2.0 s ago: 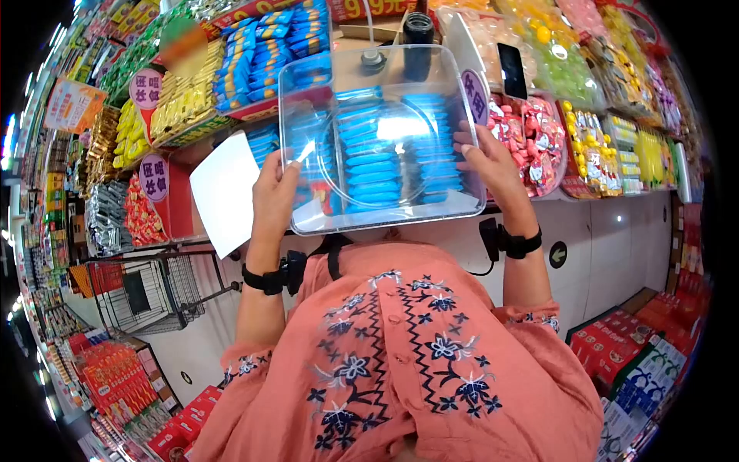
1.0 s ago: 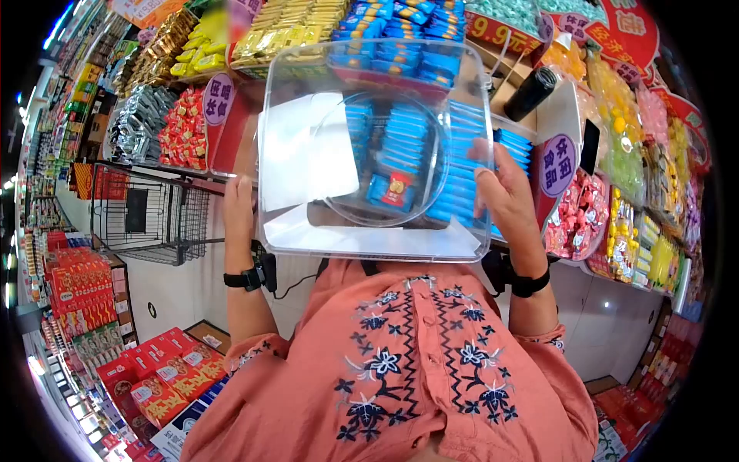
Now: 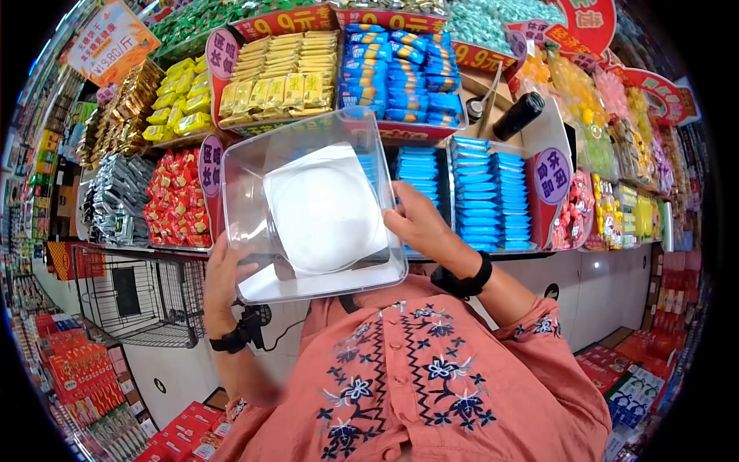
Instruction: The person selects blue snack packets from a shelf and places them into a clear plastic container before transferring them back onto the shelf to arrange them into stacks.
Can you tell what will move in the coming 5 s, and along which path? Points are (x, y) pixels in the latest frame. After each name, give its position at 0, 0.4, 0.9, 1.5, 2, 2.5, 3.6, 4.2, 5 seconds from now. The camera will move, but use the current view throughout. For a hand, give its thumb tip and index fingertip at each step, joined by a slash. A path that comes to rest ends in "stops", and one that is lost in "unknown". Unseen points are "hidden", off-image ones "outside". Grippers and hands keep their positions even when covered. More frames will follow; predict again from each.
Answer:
blue biscuit packet: hidden hidden hidden (368, 93) (356, 76) (295, 176) (296, 176) (296, 178) (288, 188)
left hand: (238, 242)/(237, 228) (242, 230)/(241, 214) (223, 221)/(225, 208) (217, 222)/(220, 209) (237, 209)/(243, 193) (259, 180)/(275, 171) (262, 177)/(275, 172) (263, 179)/(275, 173) (266, 187)/(270, 181)
right hand: (387, 212)/(383, 190) (394, 208)/(395, 201) (411, 106)/(413, 93) (380, 98)/(382, 84) (390, 68)/(391, 70) (324, 157)/(328, 162) (325, 159)/(328, 165) (324, 160)/(329, 166) (325, 169)/(321, 171)

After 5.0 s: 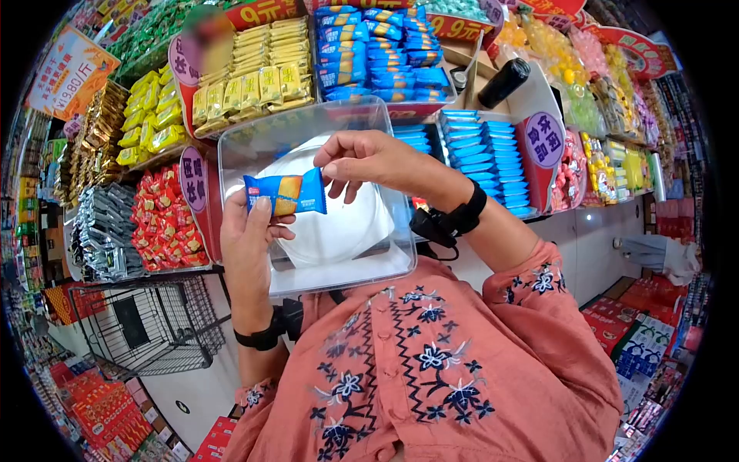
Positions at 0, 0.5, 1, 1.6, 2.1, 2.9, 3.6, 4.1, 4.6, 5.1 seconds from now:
blue biscuit packet: (285, 193) (304, 195) (274, 210) (267, 171) (292, 173) (283, 192) (297, 192) (309, 198) (316, 218) (316, 223)
blue biscuit packet: hidden hidden hidden hidden hidden (397, 81) (398, 77) (350, 126) (321, 163) (316, 171)
left hand: (262, 197)/(263, 189) (282, 199)/(280, 186) (260, 220)/(254, 211) (250, 178)/(246, 166) (268, 175)/(270, 165) (260, 200)/(261, 190) (273, 200)/(273, 192) (286, 192)/(290, 182) stops
right hand: (325, 167)/(319, 170) (322, 193)/(321, 187) (375, 128)/(372, 129) (400, 142)/(400, 131) (325, 160)/(319, 149) (423, 82)/(418, 74) (419, 71)/(419, 68) (392, 118)/(390, 121) (364, 148)/(363, 147) (355, 153)/(354, 155)

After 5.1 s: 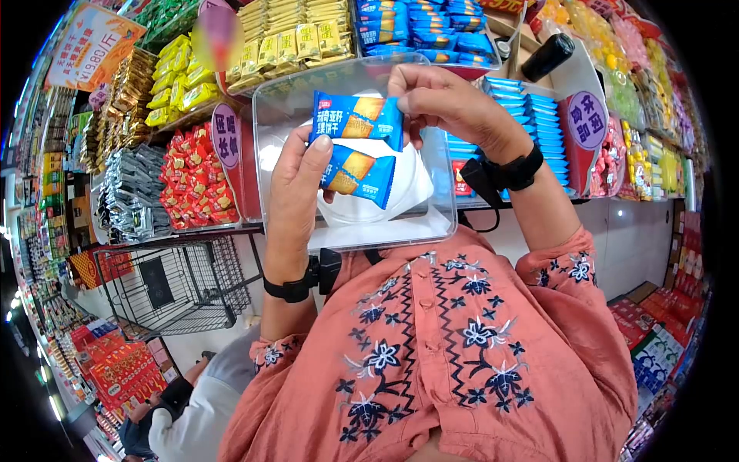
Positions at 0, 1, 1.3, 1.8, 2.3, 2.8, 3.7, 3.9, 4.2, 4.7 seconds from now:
blue biscuit packet: (356, 173) (347, 178) (346, 176) (346, 180) (344, 182) (344, 185) (344, 185) (343, 184) (342, 185) (341, 190)
blue biscuit packet: (358, 119) (346, 125) (345, 123) (345, 126) (343, 128) (340, 130) (340, 130) stops
left hand: (323, 139)/(334, 133) (314, 144)/(323, 140) (313, 142)/(322, 141) (312, 145)/(320, 142) (311, 149)/(318, 145) (308, 151)/(316, 145) stops
right hand: (401, 102)/(399, 104) (387, 109)/(387, 113) (376, 126)/(380, 115) (375, 128)/(375, 116) (375, 132)/(377, 120) (364, 128)/(373, 121) (363, 127)/(375, 121) (363, 131)/(375, 122) (362, 131)/(374, 125) (360, 134)/(373, 128)

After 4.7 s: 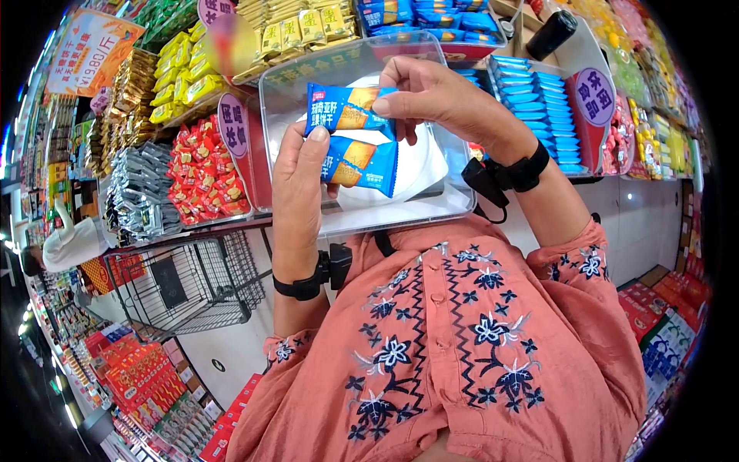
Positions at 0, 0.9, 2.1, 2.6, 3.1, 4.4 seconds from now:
blue biscuit packet: (357, 164) (429, 140) (500, 134) (450, 109) (434, 113) (344, 113)
blue biscuit packet: (352, 109) (444, 82) (506, 90) (462, 73) (443, 85) (336, 100)
left hand: (319, 129)/(330, 125) (394, 113)/(394, 119) (495, 105)/(462, 102) (426, 86)/(406, 80) (412, 93)/(394, 94) (442, 170)/(421, 158)
right hand: (375, 103)/(387, 99) (479, 82)/(451, 71) (538, 96)/(506, 78) (496, 81)/(466, 70) (466, 76)/(439, 93) (355, 109)/(349, 100)

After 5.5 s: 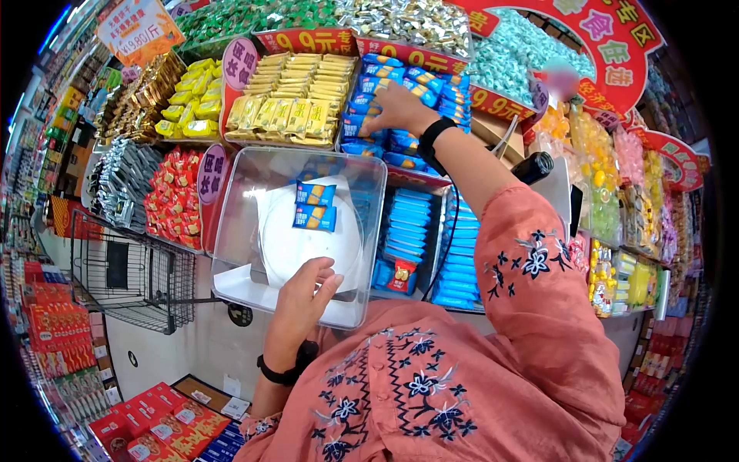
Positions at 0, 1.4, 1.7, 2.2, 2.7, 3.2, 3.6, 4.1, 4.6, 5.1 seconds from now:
blue biscuit packet: hidden hidden (449, 130) (449, 129) (465, 121) (512, 240) (446, 243) (440, 248) (390, 246) (313, 199)
left hand: (338, 279)/(330, 263) (335, 282)/(328, 268) (344, 279)/(337, 266) (348, 286)/(341, 271) (353, 290)/(347, 273) (378, 250)/(380, 237) (417, 242)/(415, 220) (412, 247)/(408, 228) (372, 242)/(366, 230) (305, 200)/(298, 189)
right hand: (366, 131)/(380, 105) (427, 79)/(426, 81) (457, 111)/(456, 112) (461, 135)/(462, 120) (471, 132)/(477, 128) (533, 240)/(521, 236) (477, 253)/(458, 231) (473, 256)/(453, 237) (432, 248)/(413, 236) (459, 167)/(454, 159)

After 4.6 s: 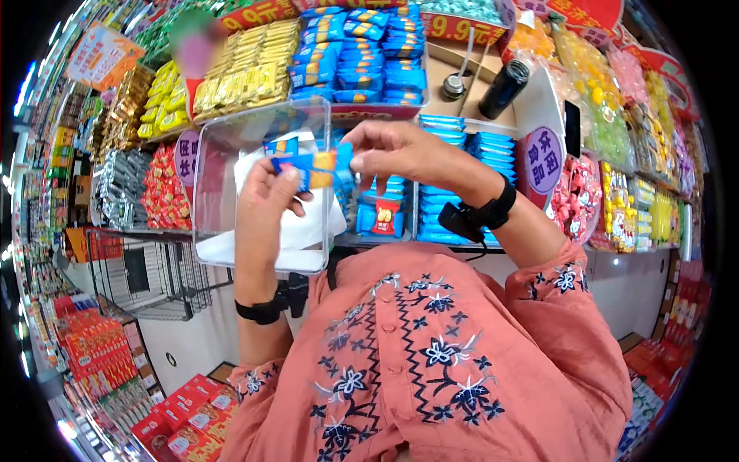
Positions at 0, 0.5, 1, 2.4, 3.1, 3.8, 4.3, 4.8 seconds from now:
blue biscuit packet: (312, 169) (265, 150) (274, 150) stops
blue biscuit packet: hidden (396, 75) (402, 75) (347, 137) (346, 133) (271, 147) (281, 149) (281, 149)
left hand: (291, 168)/(294, 161) (255, 153)/(252, 146) (249, 146)/(243, 137) (310, 135)/(313, 129) (308, 135)/(312, 130) (255, 147)/(261, 145) (272, 161)/(266, 144) (313, 216)/(305, 193)
right hand: (355, 161)/(342, 156) (405, 85)/(401, 80) (410, 89)/(406, 70) (367, 112)/(347, 123) (359, 110)/(344, 122) (341, 115)/(336, 125) (392, 87)/(391, 84) (363, 82)/(363, 45)

